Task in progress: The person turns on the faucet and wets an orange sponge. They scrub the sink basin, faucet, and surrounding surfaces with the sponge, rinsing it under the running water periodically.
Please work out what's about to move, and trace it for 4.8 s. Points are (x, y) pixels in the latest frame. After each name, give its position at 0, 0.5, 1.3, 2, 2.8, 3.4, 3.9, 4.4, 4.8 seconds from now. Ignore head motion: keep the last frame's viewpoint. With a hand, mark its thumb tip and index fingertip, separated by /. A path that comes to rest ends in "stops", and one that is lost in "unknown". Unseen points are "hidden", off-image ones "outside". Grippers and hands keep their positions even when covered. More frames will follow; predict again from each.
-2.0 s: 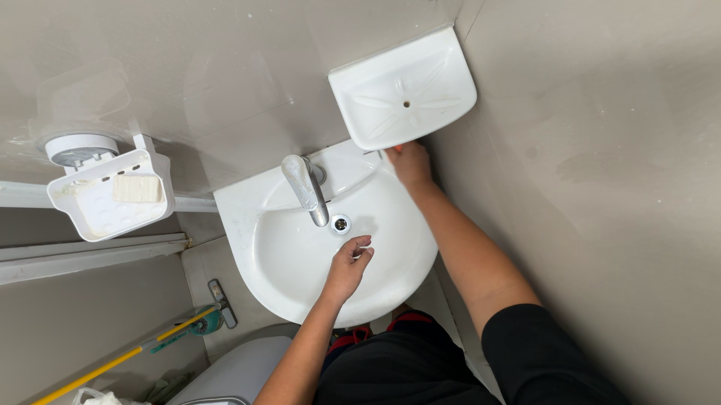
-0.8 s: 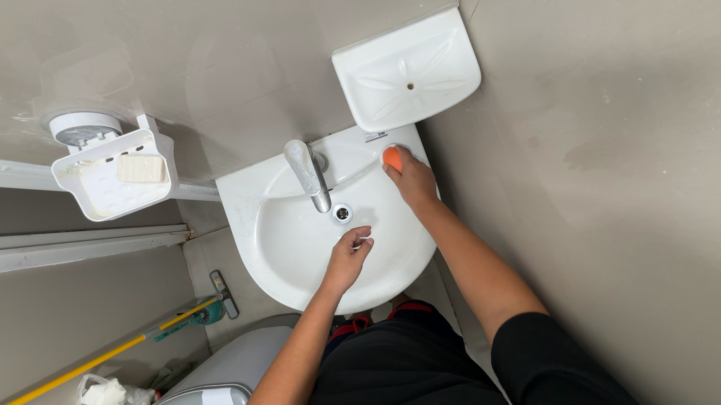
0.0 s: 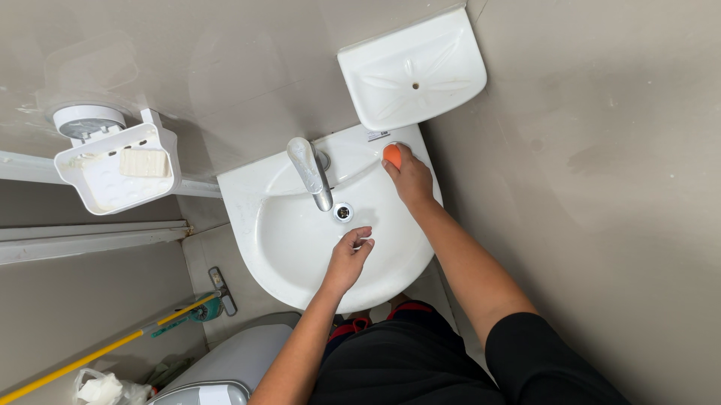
orange scrub brush with white base: (392, 155) (419, 181) (419, 128) (409, 132) (418, 178) (410, 167) (401, 151) (400, 165) (399, 146)
right hand: (384, 162)/(396, 147) (411, 186)/(423, 170) (406, 119)/(422, 112) (398, 129)/(411, 123) (411, 185)/(423, 168) (401, 174)/(413, 153) (391, 156)/(403, 140) (391, 175)/(402, 153) (389, 153)/(402, 136)

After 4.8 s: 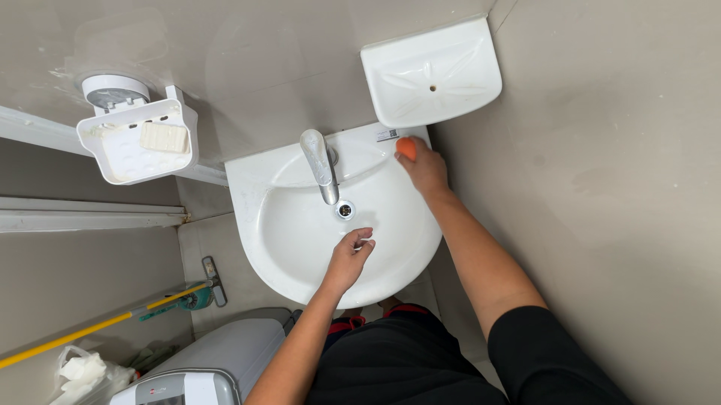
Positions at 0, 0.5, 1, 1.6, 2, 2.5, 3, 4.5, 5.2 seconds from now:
orange scrub brush with white base: (407, 149) (407, 141) (418, 168) (430, 198) (423, 175) (424, 226) (427, 232) (425, 240) (405, 266)
left hand: (372, 243)/(371, 231) (372, 245)/(371, 233) (380, 249)/(378, 237) (378, 260)/(378, 247) (376, 263)/(376, 252) (378, 271)/(378, 259) (378, 276)/(379, 263) (371, 282)/(372, 268) (363, 284)/(364, 271)
right hand: (396, 155)/(410, 139) (398, 148)/(410, 133) (409, 175)/(419, 159) (420, 205)/(434, 187) (413, 180)/(426, 165) (415, 232)/(427, 214) (418, 238)/(431, 220) (417, 248)/(429, 228) (396, 274)/(408, 252)

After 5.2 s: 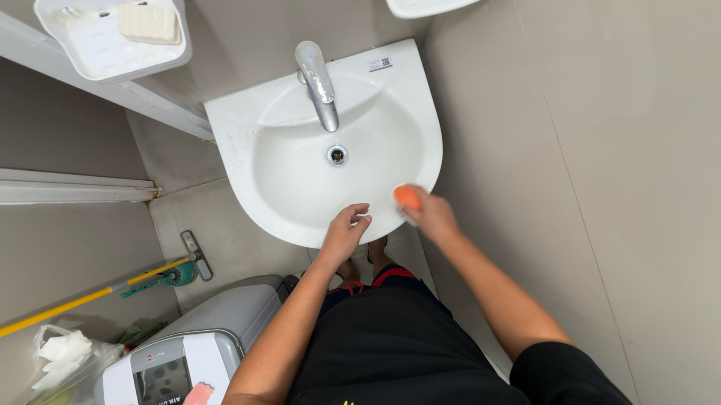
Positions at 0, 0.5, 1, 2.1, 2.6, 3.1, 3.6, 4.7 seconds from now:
orange scrub brush with white base: (408, 199) (405, 196) (403, 199) (353, 231) (375, 223) (319, 236) (334, 236) (334, 236)
left hand: (369, 217)/(367, 207) (363, 217)/(363, 207) (358, 217)/(357, 207) (334, 230)/(334, 218) (323, 231)/(324, 231) (303, 234)/(306, 229) (292, 237)/(293, 230) (292, 245)/(292, 238)
right hand: (400, 207)/(409, 186) (397, 204)/(406, 185) (395, 206)/(403, 186) (346, 243)/(355, 216) (370, 239)/(372, 213) (314, 252)/(312, 227) (335, 253)/(328, 228) (334, 252)/(327, 226)

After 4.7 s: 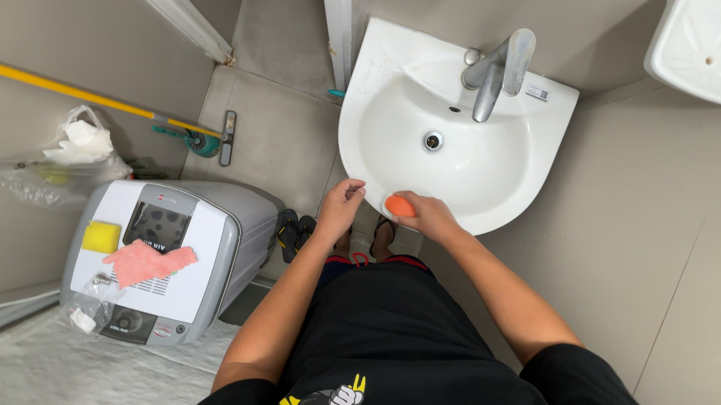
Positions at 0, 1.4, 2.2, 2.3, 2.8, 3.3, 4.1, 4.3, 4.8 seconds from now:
orange scrub brush with white base: (399, 207) (369, 176) (366, 177) (358, 166) (365, 159) (366, 173) (359, 139) (366, 161) (357, 131)
left hand: (363, 190)/(363, 184) (354, 208)/(354, 201) (355, 209)/(354, 202) (354, 209)/(354, 203) (358, 204)/(357, 198) (355, 199)/(354, 193) (340, 173)/(342, 169) (338, 166)/(340, 162) (335, 159)/(338, 155)
right hand: (392, 220)/(397, 194) (364, 190)/(366, 165) (364, 192)/(361, 166) (355, 180)/(353, 154) (359, 172)/(362, 146) (362, 185)/(362, 158) (349, 149)/(361, 127) (356, 170)/(369, 148) (346, 136)/(362, 118)

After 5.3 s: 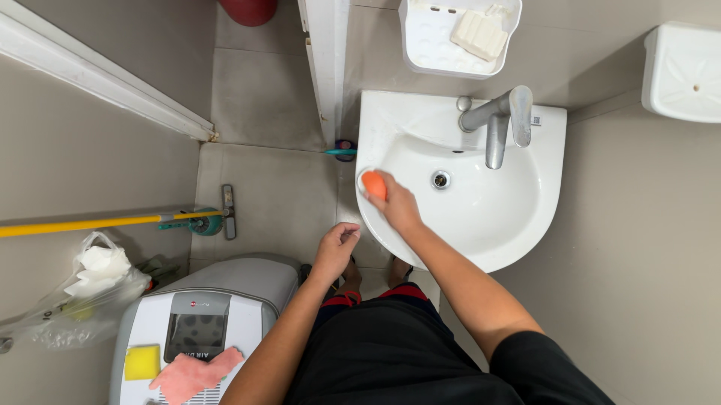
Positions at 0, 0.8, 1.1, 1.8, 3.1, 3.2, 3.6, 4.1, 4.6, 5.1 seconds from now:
orange scrub brush with white base: (374, 185) (376, 152) (374, 194) (386, 129) (393, 137) (390, 148) (385, 175) (389, 136) (400, 144) (391, 156)
left hand: (357, 233)/(359, 228) (351, 227)/(351, 222) (352, 229)/(354, 224) (350, 225)/(351, 221) (367, 201)/(367, 198) (367, 201)/(367, 198) (366, 207)/(367, 203) (369, 208)/(370, 204) (378, 209)/(378, 204) (383, 204)/(381, 199)
right hand: (366, 192)/(379, 170) (367, 162)/(382, 141) (366, 202)/(376, 178) (375, 136)/(391, 116) (383, 143)/(400, 124) (380, 155)/(397, 135) (375, 183)/(390, 163) (379, 144)/(395, 123) (391, 155)/(405, 132) (384, 167)/(394, 142)

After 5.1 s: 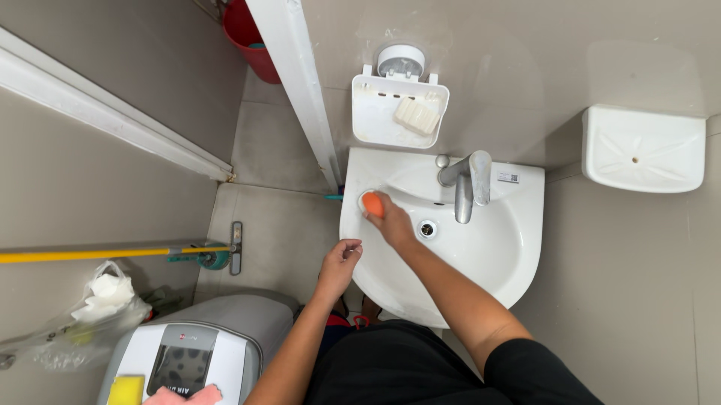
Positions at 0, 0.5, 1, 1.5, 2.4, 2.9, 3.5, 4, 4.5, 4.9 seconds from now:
orange scrub brush with white base: (373, 204) (377, 182) (373, 200) (401, 180) (386, 180) (411, 174) (422, 176) (410, 171) (414, 172) (427, 173)
left hand: (360, 248)/(361, 244) (354, 241)/(355, 237) (349, 241)/(352, 239) (347, 237)/(350, 235) (344, 238)/(348, 236) (346, 237)/(350, 234) (348, 236)/(351, 233) (349, 240)/(352, 236) (346, 240)/(350, 238) (341, 241)/(343, 238)
right hand: (366, 213)/(376, 191) (369, 191)/(384, 171) (362, 207)/(381, 191) (389, 184)/(409, 171) (377, 182)/(397, 172) (401, 173)/(421, 168) (413, 176)/(432, 171) (400, 166)/(420, 165) (407, 164)/(419, 171) (419, 163)/(435, 163)

